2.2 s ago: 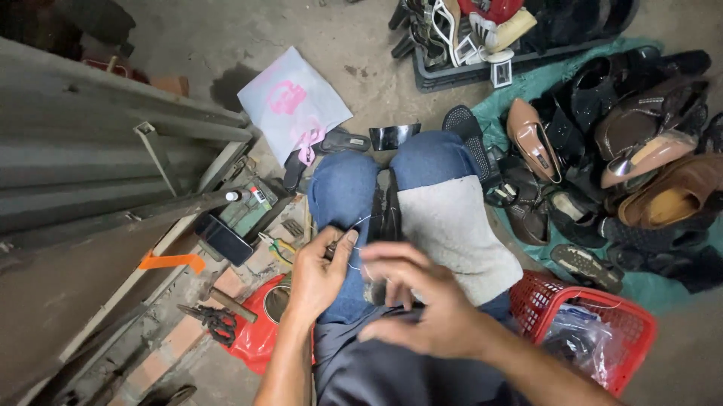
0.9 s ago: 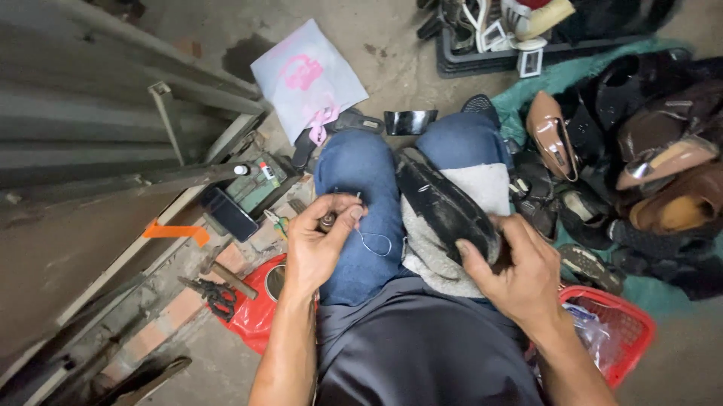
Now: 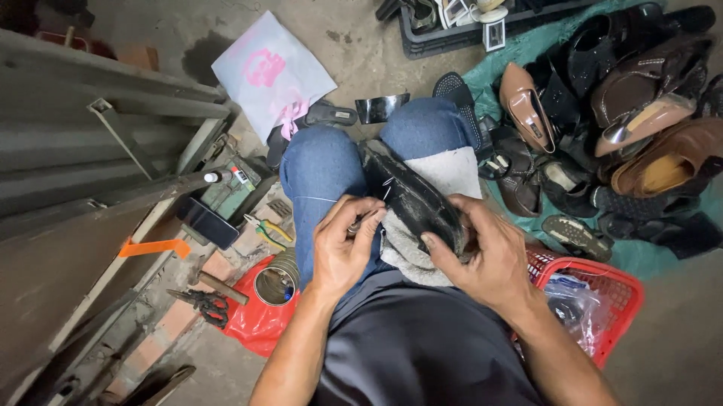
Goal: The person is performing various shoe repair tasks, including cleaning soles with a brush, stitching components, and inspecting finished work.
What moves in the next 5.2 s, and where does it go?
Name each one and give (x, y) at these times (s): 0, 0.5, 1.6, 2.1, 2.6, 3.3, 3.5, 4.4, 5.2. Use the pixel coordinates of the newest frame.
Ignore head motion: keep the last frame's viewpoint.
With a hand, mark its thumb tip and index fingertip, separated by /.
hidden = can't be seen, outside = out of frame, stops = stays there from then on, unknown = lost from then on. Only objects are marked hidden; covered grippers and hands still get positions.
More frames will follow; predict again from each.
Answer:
black shoe sole: (413, 200) (412, 199) (413, 205) (414, 203) (414, 198) (430, 189) (442, 187) (442, 187) (431, 191)
stitching awl: (357, 223) (356, 217) (365, 212) (365, 210) (364, 209) (352, 227) (260, 245) (230, 236) (403, 190)
white thread: (316, 200) (316, 198) (320, 196) (321, 195) (320, 195) (402, 192) (363, 206) (356, 197) (356, 197)
left hand: (382, 211)/(384, 206) (380, 202)/(381, 201) (394, 197)/(392, 191) (394, 196)/(394, 190) (396, 193)/(394, 186) (386, 227)/(384, 202) (298, 249)/(288, 218) (249, 230)/(247, 215) (385, 209)/(411, 193)
right hand: (427, 235)/(449, 199) (426, 239)/(449, 201) (435, 271)/(481, 262) (487, 243)/(519, 273) (409, 260)/(440, 183) (473, 206)/(475, 233) (489, 212)/(483, 214) (494, 207)/(486, 202) (479, 200)/(471, 196)

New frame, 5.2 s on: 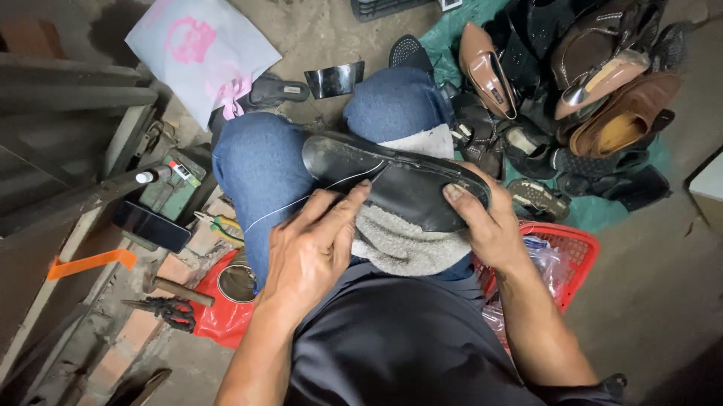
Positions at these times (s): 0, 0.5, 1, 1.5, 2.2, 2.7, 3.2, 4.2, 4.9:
black shoe sole: (395, 180) (368, 207) (348, 223) (340, 222) (338, 233) (338, 234) (328, 231) (377, 207) (368, 202)
stitching awl: (364, 188) (330, 206) (325, 210) (311, 219) hidden hidden (243, 255) (323, 210) (141, 316)
white thread: (311, 196) (311, 196) (367, 239) (357, 238) (347, 201) (352, 208) (289, 226) (341, 196) (260, 237)
left hand: (345, 211)/(372, 190) (303, 234)/(334, 215) (300, 234)/(327, 210) (312, 223)/(321, 207) (316, 216)/(321, 220) (321, 229)/(319, 221) (277, 251)/(243, 268) (333, 201)/(327, 199) (131, 315)/(135, 322)
right hand: (446, 189)/(437, 184) (384, 246)/(384, 207) (362, 282)/(369, 220) (353, 287)/(361, 220) (368, 222)/(362, 215) (372, 225)/(355, 191) (380, 214)/(365, 212) (400, 269)/(407, 191) (387, 283)/(390, 198)

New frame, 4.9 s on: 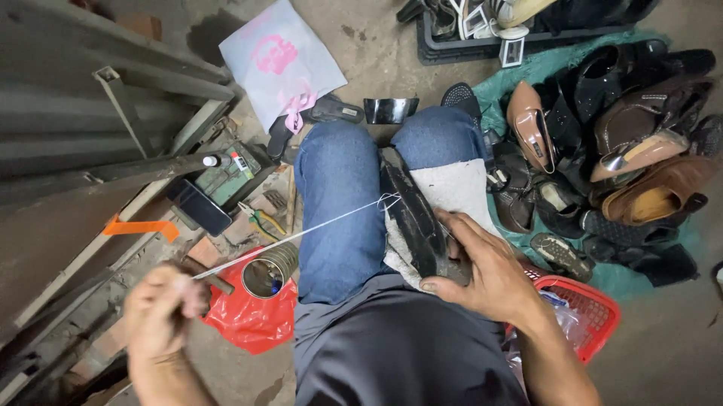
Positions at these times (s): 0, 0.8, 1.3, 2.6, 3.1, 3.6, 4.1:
black shoe sole: (413, 214) (396, 221) (423, 212) (431, 202) (432, 202) (412, 216) (400, 221)
stitching awl: (186, 282) (316, 243) (406, 215) (409, 209) (408, 210) (387, 212) (386, 218)
white thread: (299, 233) (464, 209) (325, 223) stops
left hand: (179, 278)/(180, 286) (377, 239)/(385, 220) (405, 239)/(409, 209) (391, 237)/(411, 216) (387, 235)/(412, 215) (356, 229)/(384, 216) (362, 233)/(389, 215)
right hand: (422, 289)/(434, 214) (542, 206)/(530, 226) (441, 268)/(449, 219) (477, 225)/(458, 220) (476, 228)/(455, 218) (423, 260)/(434, 220) (404, 281)/(427, 227)

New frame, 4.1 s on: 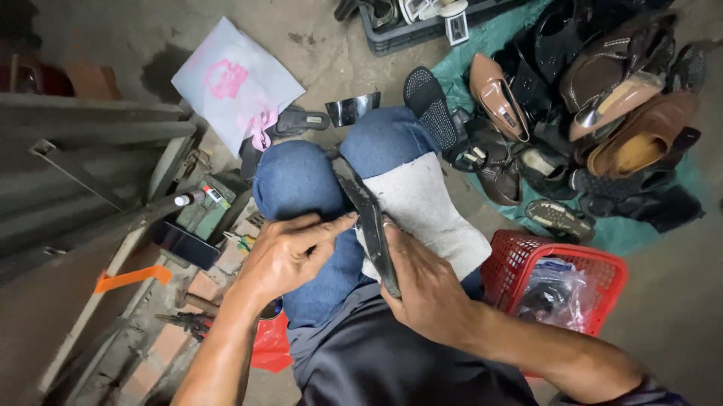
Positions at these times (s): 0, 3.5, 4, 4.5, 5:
black shoe sole: (368, 223) (313, 231) (321, 225) (323, 219) (345, 224)
clear plastic bag: (556, 295) (556, 295) (554, 280) (594, 284) outside
left hand: (330, 243)/(353, 220) (274, 228)/(275, 218) (282, 223)/(283, 213) (284, 216)/(286, 206) (311, 223)/(312, 210)
right hand: (384, 282)/(391, 227) (486, 316)/(494, 315) (501, 299)/(500, 291) (661, 282)/(650, 284) outside

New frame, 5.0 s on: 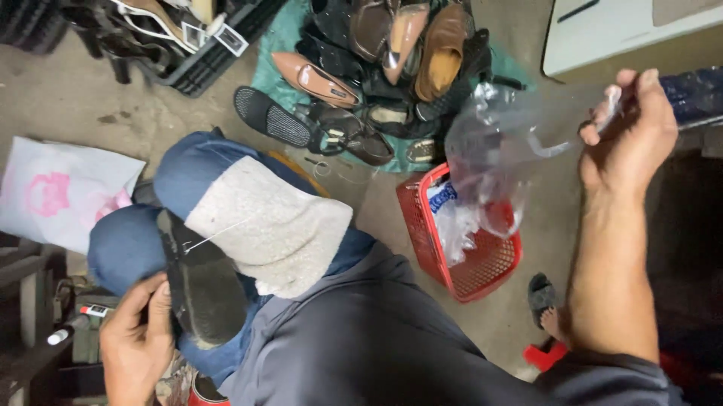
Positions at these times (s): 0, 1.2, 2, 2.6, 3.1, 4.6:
black shoe sole: (201, 277) (179, 283) (205, 300) stops
clear plastic bag: (514, 147) (395, 134) (390, 215) stops
gray and red strap sandal: hidden hidden (450, 55) (165, 221) (163, 228) (178, 232)
left hand: (166, 294)/(166, 280) (141, 301)/(140, 288) (143, 295)/(146, 281) (2, 288)/outside (25, 288)/outside (104, 293)/(63, 265)
right hand: (648, 82)/(621, 80) (408, 123)/(418, 115) (518, 45)/(507, 36) (273, 151)/(238, 166) (220, 215)/(212, 163) (255, 231)/(252, 212)

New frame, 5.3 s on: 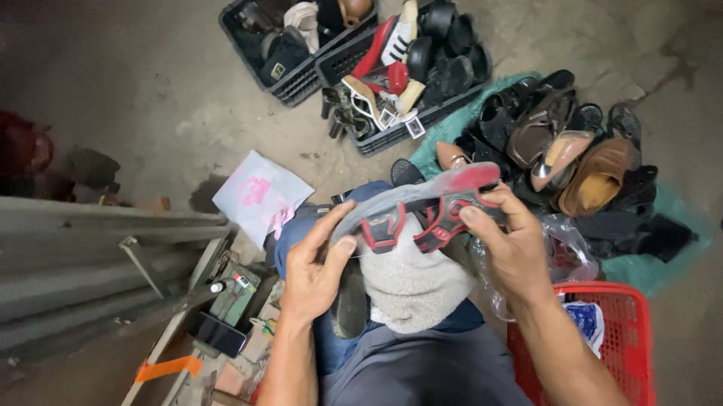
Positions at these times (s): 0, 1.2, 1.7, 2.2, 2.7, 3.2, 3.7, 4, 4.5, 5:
clear plastic bag: (561, 250) (561, 250) (561, 250) (561, 250) (561, 250) (561, 250) (561, 250) (576, 200) (546, 207) (538, 194)
gray and red strap sandal: (416, 211) (428, 205) (418, 235) (425, 221) (406, 242) (456, 183) (509, 236) (468, 240) stops
left hand: (354, 239)/(351, 207) (363, 231)/(358, 200) (354, 235)/(359, 213) (349, 230)/(342, 200) (352, 221)/(343, 189) (328, 226)/(318, 198) (306, 256)/(301, 240) (307, 255)/(302, 241) (301, 238)/(299, 230) (302, 230)/(302, 223)
right hand: (464, 211)/(477, 214) (478, 193)/(475, 193) (480, 216)/(471, 184) (453, 262)/(493, 196) (471, 231)/(441, 223) (513, 193)/(477, 201) (546, 244)/(513, 248) (518, 268)/(512, 269) (549, 240)/(551, 239) (541, 234)/(564, 240)

